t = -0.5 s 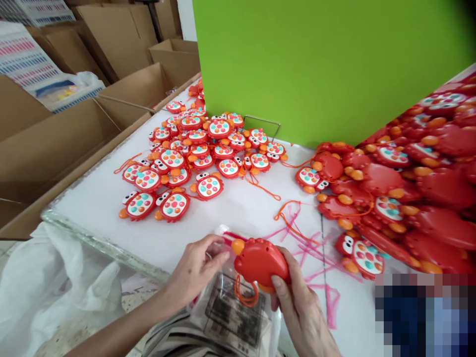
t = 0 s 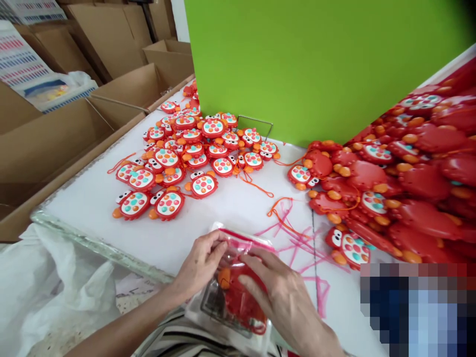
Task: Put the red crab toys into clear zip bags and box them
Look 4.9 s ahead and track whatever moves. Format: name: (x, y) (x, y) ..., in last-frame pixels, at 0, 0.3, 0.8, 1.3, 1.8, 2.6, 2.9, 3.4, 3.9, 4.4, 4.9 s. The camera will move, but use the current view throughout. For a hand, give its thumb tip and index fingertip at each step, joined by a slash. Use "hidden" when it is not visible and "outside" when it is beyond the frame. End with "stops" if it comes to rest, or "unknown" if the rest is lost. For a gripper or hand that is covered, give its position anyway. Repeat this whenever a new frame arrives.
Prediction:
red crab toy: (244, 296) (243, 310) (243, 312) (241, 290) (243, 290) (167, 223) (4, 117) hidden hidden hidden hidden
clear zip bag: (232, 293) (232, 294) (238, 296) (235, 287) (236, 287) (154, 220) outside hidden hidden hidden hidden
red crab toy: (202, 185) (202, 185) (202, 185) (202, 185) (202, 185) (202, 185) (202, 185) (217, 183) (255, 198) (273, 288) (251, 251)
left hand: (232, 241)/(231, 251) (229, 249)/(231, 257) (227, 258)/(230, 270) (218, 247)/(220, 255) (220, 247)/(222, 254) (132, 211)/(119, 218) (178, 237)/(186, 222) (238, 281)/(244, 259) (237, 273)/(239, 275) (231, 268)/(243, 252) (240, 278)/(250, 277)
right hand: (244, 274)/(239, 269) (236, 266)/(234, 271) (233, 249)/(228, 256) (349, 260)/(350, 264) (261, 255)/(263, 256) (295, 233)/(299, 216) (221, 200)/(203, 181) (220, 196)/(214, 176) (259, 200)/(256, 197) (284, 296)/(274, 262) (259, 273)/(260, 240)

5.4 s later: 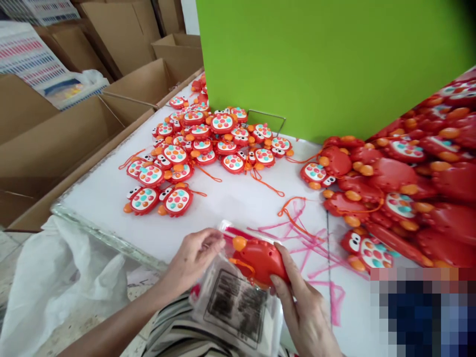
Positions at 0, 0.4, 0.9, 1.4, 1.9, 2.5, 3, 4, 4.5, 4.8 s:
red crab toy: (257, 261) (245, 307) (242, 311) (244, 308) (245, 299) (247, 298) (20, 128) hidden hidden hidden
clear zip bag: (237, 297) (241, 298) (236, 302) (243, 300) (239, 296) (241, 295) (9, 130) hidden hidden hidden
red crab toy: (178, 199) (178, 199) (178, 199) (178, 199) (178, 199) (178, 199) (178, 199) (256, 203) (285, 283) (274, 309)
left hand: (221, 239)/(223, 242) (237, 243)/(236, 254) (236, 255)/(243, 263) (231, 254)/(238, 261) (227, 250)/(229, 255) (218, 252)/(220, 264) (84, 209)/(98, 196) (251, 281)/(253, 276) (237, 269)/(249, 243) (250, 270)/(254, 274)
right hand: (278, 278)/(280, 244) (253, 278)/(255, 285) (241, 261)/(235, 256) (283, 249)/(280, 250) (332, 264)/(325, 257) (286, 270)/(280, 281) (218, 224)/(210, 210) (266, 205)/(248, 205) (300, 283)/(296, 267) (296, 316)/(286, 281)

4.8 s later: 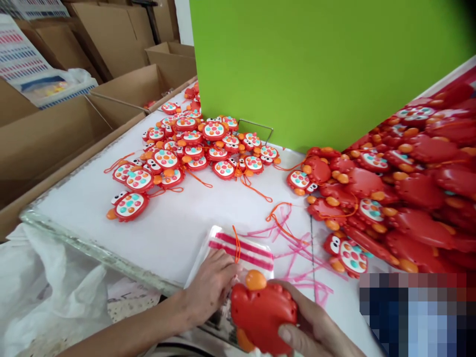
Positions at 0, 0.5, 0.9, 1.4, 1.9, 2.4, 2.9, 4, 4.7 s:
red crab toy: (263, 314) (252, 262) (248, 265) (230, 303) (223, 300) stops
clear zip bag: (229, 293) (229, 293) (226, 302) (225, 298) (219, 296) stops
left hand: (240, 275)/(244, 279) (230, 281)/(237, 282) (221, 252)/(223, 261) (228, 241)/(228, 253) (224, 242)/(220, 249) (229, 245)/(221, 247) stops
right hand: (284, 320)/(275, 285) (263, 275)/(266, 249) (264, 276)/(264, 249) (239, 277)/(232, 267) (320, 314)/(318, 292) outside outside outside outside

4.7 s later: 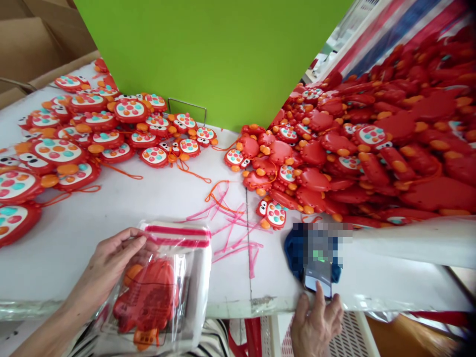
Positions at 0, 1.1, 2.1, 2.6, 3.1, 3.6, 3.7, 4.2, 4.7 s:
red crab toy: (149, 296) (149, 296) (149, 295) (149, 296) (148, 296) (149, 295) (146, 296) (141, 304) (144, 301)
clear zip bag: (145, 295) (145, 295) (145, 295) (145, 295) (145, 295) (145, 295) (141, 296) (138, 305) (144, 301)
left hand: (153, 236)/(147, 241) (153, 236)/(148, 240) (152, 237)/(147, 241) (151, 237)/(146, 239) (151, 237)/(145, 239) (152, 235)/(146, 239) (152, 235)/(147, 240) (144, 245)/(153, 243) unknown
right hand: (304, 294)/(321, 281) (304, 295)/(320, 280) (304, 294)/(319, 280) (304, 293)/(319, 281) (304, 294)/(320, 281) (304, 294)/(321, 281) (303, 292)/(328, 283) (148, 242)/(144, 244) (145, 237)/(149, 241)

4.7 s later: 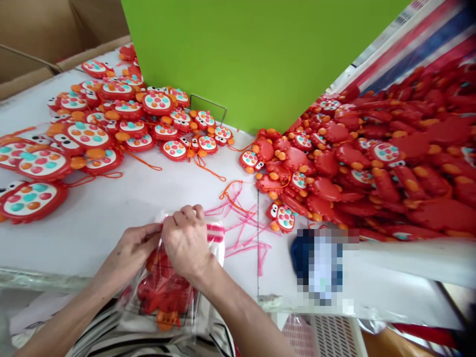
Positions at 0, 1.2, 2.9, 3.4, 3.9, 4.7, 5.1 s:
red crab toy: (167, 286) (166, 287) (181, 274) (183, 274) (181, 274) (183, 278) (141, 296)
clear zip bag: (167, 286) (162, 286) (174, 283) (176, 283) (174, 282) (176, 286) (140, 290)
right hand: (168, 226)/(171, 230) (176, 220)/(177, 229) (310, 301)/(330, 290) (306, 297)/(324, 287) (306, 297)/(325, 288) (263, 266)/(255, 257) unknown

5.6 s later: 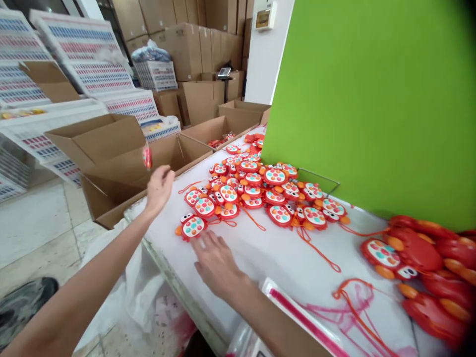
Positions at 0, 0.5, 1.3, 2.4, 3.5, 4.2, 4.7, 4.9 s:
red crab toy: (193, 227) (218, 240) (344, 309) outside outside outside outside outside
clear zip bag: (279, 332) (279, 332) (279, 332) (279, 332) outside outside outside outside
red crab toy: (205, 206) (215, 221) (237, 251) stops
red crab toy: (194, 196) (203, 201) (217, 209) stops
right hand: (201, 257)/(193, 241) (223, 248)/(211, 233) (366, 329)/(345, 301) outside outside/(305, 355) (299, 314)/(293, 323) unknown

